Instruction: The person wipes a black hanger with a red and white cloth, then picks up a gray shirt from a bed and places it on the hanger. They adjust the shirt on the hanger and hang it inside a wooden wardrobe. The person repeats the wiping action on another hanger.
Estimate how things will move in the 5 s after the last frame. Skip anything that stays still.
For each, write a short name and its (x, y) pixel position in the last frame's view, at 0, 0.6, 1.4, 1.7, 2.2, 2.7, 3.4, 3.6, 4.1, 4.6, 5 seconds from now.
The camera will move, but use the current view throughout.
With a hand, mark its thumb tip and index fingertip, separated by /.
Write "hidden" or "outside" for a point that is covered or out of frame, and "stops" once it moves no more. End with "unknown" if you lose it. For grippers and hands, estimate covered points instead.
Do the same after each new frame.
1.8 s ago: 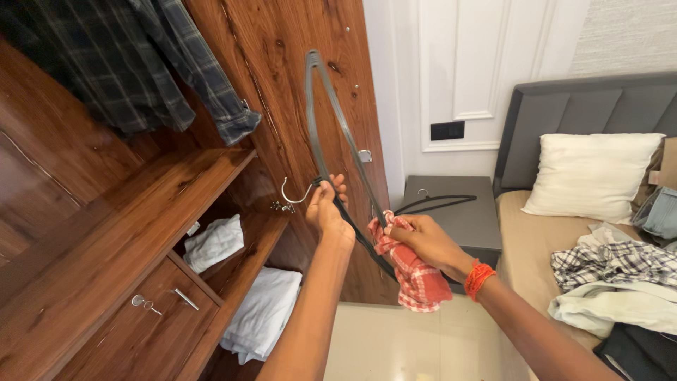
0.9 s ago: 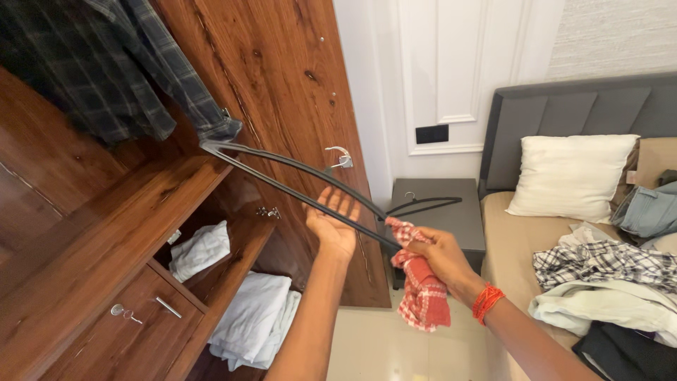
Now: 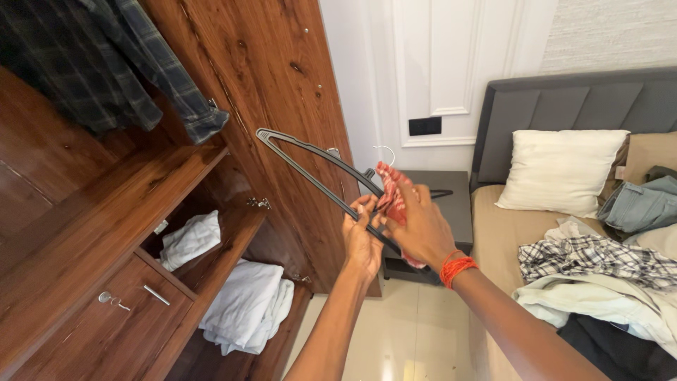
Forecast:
black hanger with metal hook: (353, 196) (358, 194) (365, 181) (359, 181) (351, 182) (344, 198) (425, 205) (424, 201) (424, 202) (422, 201) (417, 203)
red and white checked cloth: (396, 206) (399, 221) (418, 227) (427, 247) (436, 242) (440, 237) (422, 151) (427, 151) (442, 143) (440, 146) (477, 137)
left hand: (361, 204)/(367, 198) (360, 200)/(373, 193) (370, 193)/(382, 185) (363, 192)/(368, 197) (374, 182)/(322, 194) (348, 195)/(344, 194) (415, 190)/(417, 182) (417, 185)/(410, 174) (414, 187)/(421, 187) (412, 189)/(418, 186) (410, 198)/(412, 192)
right hand: (387, 221)/(400, 182) (397, 217)/(394, 192) (409, 216)/(409, 204) (419, 239)/(424, 229) (440, 246)/(437, 237) (448, 254)/(446, 234) (427, 174)/(422, 146) (435, 169)/(423, 150) (454, 165)/(441, 152) (460, 167)/(444, 151) (501, 150)/(481, 133)

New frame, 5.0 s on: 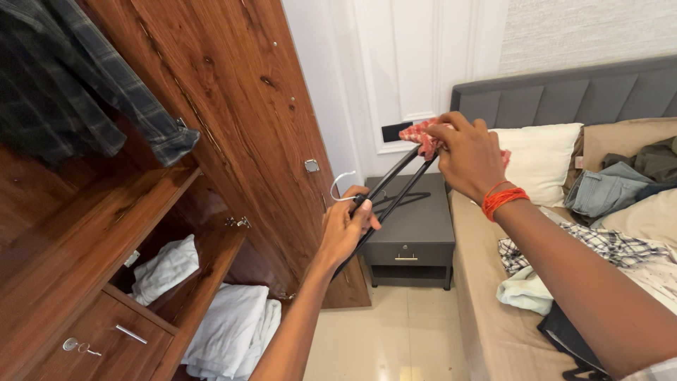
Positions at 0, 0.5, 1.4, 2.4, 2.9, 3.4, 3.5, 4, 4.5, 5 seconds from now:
black hanger with metal hook: (376, 204) (356, 197) (343, 210) (359, 213) (360, 217) (340, 208) (336, 206) (330, 189) (349, 198) (339, 201)
red and white checked cloth: (425, 138) (390, 163) (435, 153) (384, 184) (383, 215) (384, 248) (385, 246) (401, 248) (400, 260) (405, 263)
left hand: (368, 200)/(371, 194) (354, 201)/(355, 184) (332, 220)/(343, 202) (364, 217)/(368, 219) (362, 215)/(367, 223) (345, 208)/(351, 208) (341, 205)/(343, 203) (336, 205)/(337, 193) (348, 212)/(352, 197) (345, 219)/(347, 207)
right hand: (447, 148)/(429, 133) (412, 175)/(388, 157) (444, 158)/(432, 146) (382, 212)/(365, 199) (377, 221)/(362, 209) (369, 219)/(362, 213) (374, 216)/(365, 212) (380, 215)/(366, 215) (382, 232)/(385, 221) (382, 234)/(379, 221)

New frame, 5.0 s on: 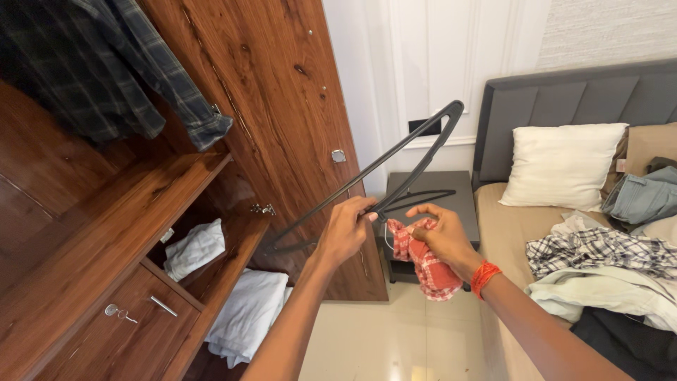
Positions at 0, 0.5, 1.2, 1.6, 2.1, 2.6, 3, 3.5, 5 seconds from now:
black hanger with metal hook: (368, 195) (372, 208) (497, 233) (586, 229) outside outside outside outside outside
red and white checked cloth: (426, 261) (465, 254) (605, 312) outside stops
olive gray button-up shirt: (662, 165) (662, 165) (662, 165) (662, 165) (662, 165) (662, 165) (662, 165) outside outside
left hand: (374, 214)/(377, 202) (378, 227)/(377, 219) (508, 244)/(506, 241) (593, 235)/(596, 238) outside outside outside outside outside
right hand: (410, 231)/(407, 217) (463, 220)/(469, 216) (622, 270)/(642, 265) outside outside outside outside outside outside

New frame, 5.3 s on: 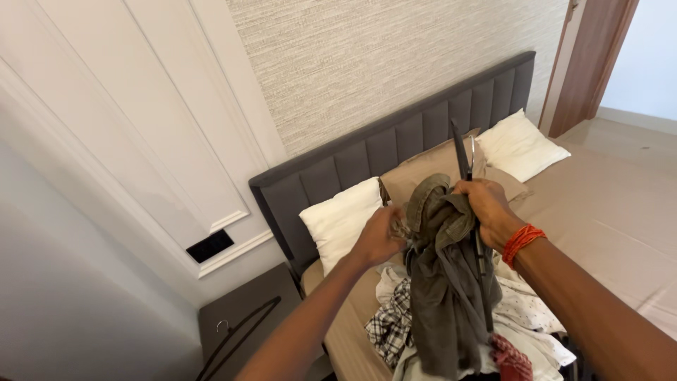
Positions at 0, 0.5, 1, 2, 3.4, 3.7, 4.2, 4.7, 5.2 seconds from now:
black hanger with metal hook: (471, 196) (541, 139) (479, 182) (310, 252) outside outside hidden hidden hidden
olive gray button-up shirt: (446, 275) (447, 238) (400, 286) outside outside outside hidden hidden hidden
left hand: (410, 244)/(404, 207) (372, 156)/(370, 141) (326, 249)/(336, 236) outside unknown
right hand: (455, 188)/(455, 192) (513, 148)/(508, 139) (456, 195)/(467, 184) (283, 276)/(318, 255) outside outside unknown

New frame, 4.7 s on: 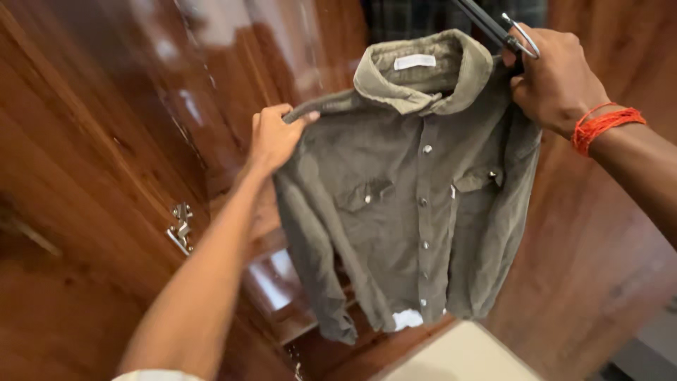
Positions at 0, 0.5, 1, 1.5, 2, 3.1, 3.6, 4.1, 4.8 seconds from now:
black hanger with metal hook: (510, 44) (366, 26) (357, 118) (367, 130) (377, 132) (363, 195) (397, 218) (423, 237) (420, 242)
olive gray button-up shirt: (413, 190) (345, 150) (338, 167) (336, 167) (346, 177) (333, 154) stops
left hand: (316, 113)/(297, 125) (241, 81)/(222, 56) (296, 158)/(278, 150) (303, 165)/(289, 156) (306, 164)/(291, 154) (322, 201)/(322, 208) (371, 241)/(373, 244) (399, 264)/(405, 283) (354, 227)/(354, 233)
right hand: (518, 80)/(513, 58) (375, 49)/(365, 26) (352, 130)/(353, 116) (360, 141)/(357, 128) (371, 141)/(360, 129) (391, 200)/(391, 202) (418, 216)/(425, 207) (412, 249)/(430, 225) (414, 255)/(428, 228)

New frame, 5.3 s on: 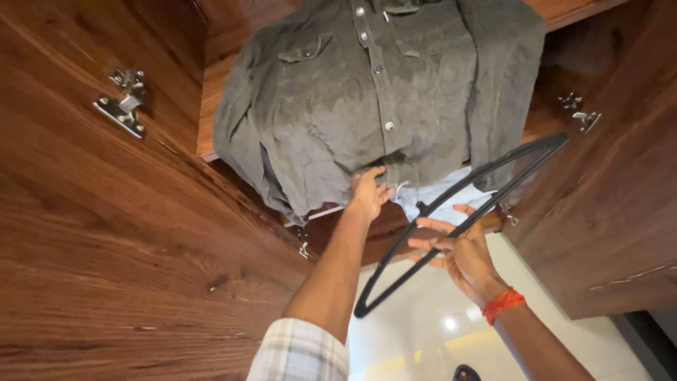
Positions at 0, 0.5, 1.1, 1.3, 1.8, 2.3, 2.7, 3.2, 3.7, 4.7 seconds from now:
black hanger with metal hook: (440, 223) (418, 257) (418, 230) (431, 196) (413, 169) (378, 162) (370, 155) hidden hidden hidden
olive gray button-up shirt: (376, 90) (395, 89) (395, 78) (391, 82) (379, 85) (358, 88) (342, 74) (343, 65) (345, 50) (347, 63)
left hand: (380, 166)/(378, 165) (387, 138)/(394, 139) (386, 115)/(391, 117) (379, 122)/(375, 132) (318, 145)/(319, 126) (281, 156)/(283, 144) (281, 160)/(270, 141) (268, 180)/(269, 158) (351, 161)/(336, 121) (330, 109)/(337, 110)
right hand: (438, 241)/(453, 204) (430, 266)/(430, 230) (434, 230)/(427, 193) (445, 199)/(449, 167) (421, 169)/(439, 133) (390, 161)/(419, 135) (400, 143)/(429, 120) (402, 108)/(396, 100) (383, 124)/(372, 122) (390, 126)/(376, 122)

